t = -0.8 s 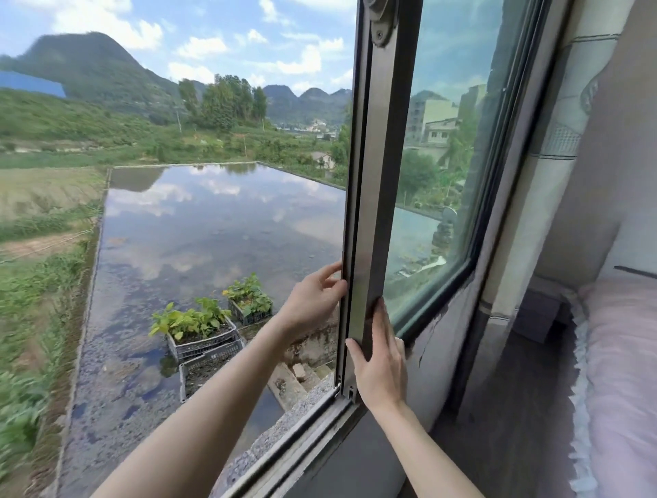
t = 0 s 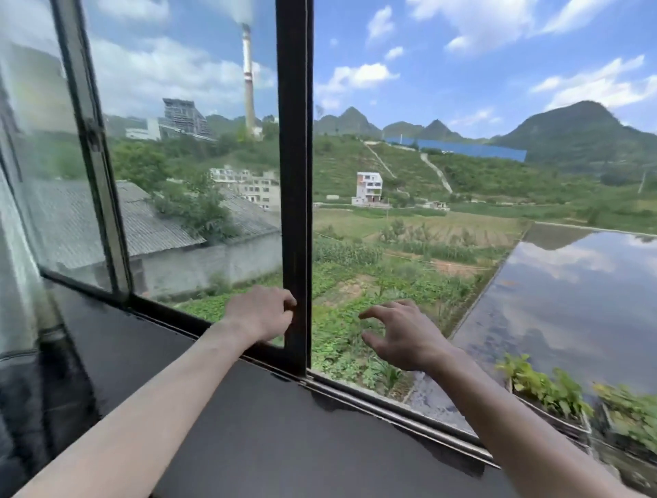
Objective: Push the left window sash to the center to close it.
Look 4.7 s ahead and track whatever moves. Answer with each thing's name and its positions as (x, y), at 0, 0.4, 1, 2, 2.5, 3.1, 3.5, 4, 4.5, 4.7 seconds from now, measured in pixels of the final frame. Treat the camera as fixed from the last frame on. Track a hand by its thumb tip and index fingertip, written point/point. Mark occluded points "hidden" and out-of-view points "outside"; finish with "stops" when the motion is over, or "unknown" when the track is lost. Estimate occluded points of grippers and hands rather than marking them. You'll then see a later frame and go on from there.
left hand: (295, 309)/(301, 300) (99, 255)/(114, 247) (3, 208)/(24, 203) (102, 156)/(86, 131) (103, 151)/(96, 134) (78, 116)/(87, 121) (97, 113)/(103, 115) (125, 167)/(127, 150) (229, 242)/(235, 218) (254, 243)/(259, 217)
right hand: (360, 331)/(357, 309) (199, 266)/(202, 241) (91, 192)/(96, 173) (114, 155)/(109, 127) (117, 155)/(117, 128) (117, 156)/(118, 129) (118, 156)/(118, 130) (145, 182)/(144, 161) (259, 264)/(278, 247) (290, 268)/(317, 262)

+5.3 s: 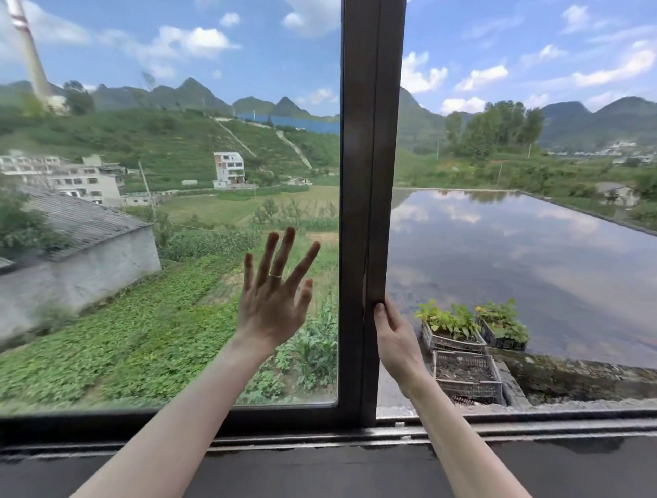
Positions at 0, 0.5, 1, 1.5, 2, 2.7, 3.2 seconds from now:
dark-framed sliding glass window sash with latch: (185, 195) (101, 183) (63, 186) outside outside outside outside
left hand: (309, 284)/(311, 241) (269, 272)/(221, 228) (205, 255)/(141, 231) (126, 257)/(62, 223) (35, 258)/outside outside outside
right hand: (376, 305)/(373, 289) (291, 297)/(282, 291) (211, 296)/(198, 299) (140, 300)/(128, 318) (61, 300)/(48, 314) outside outside

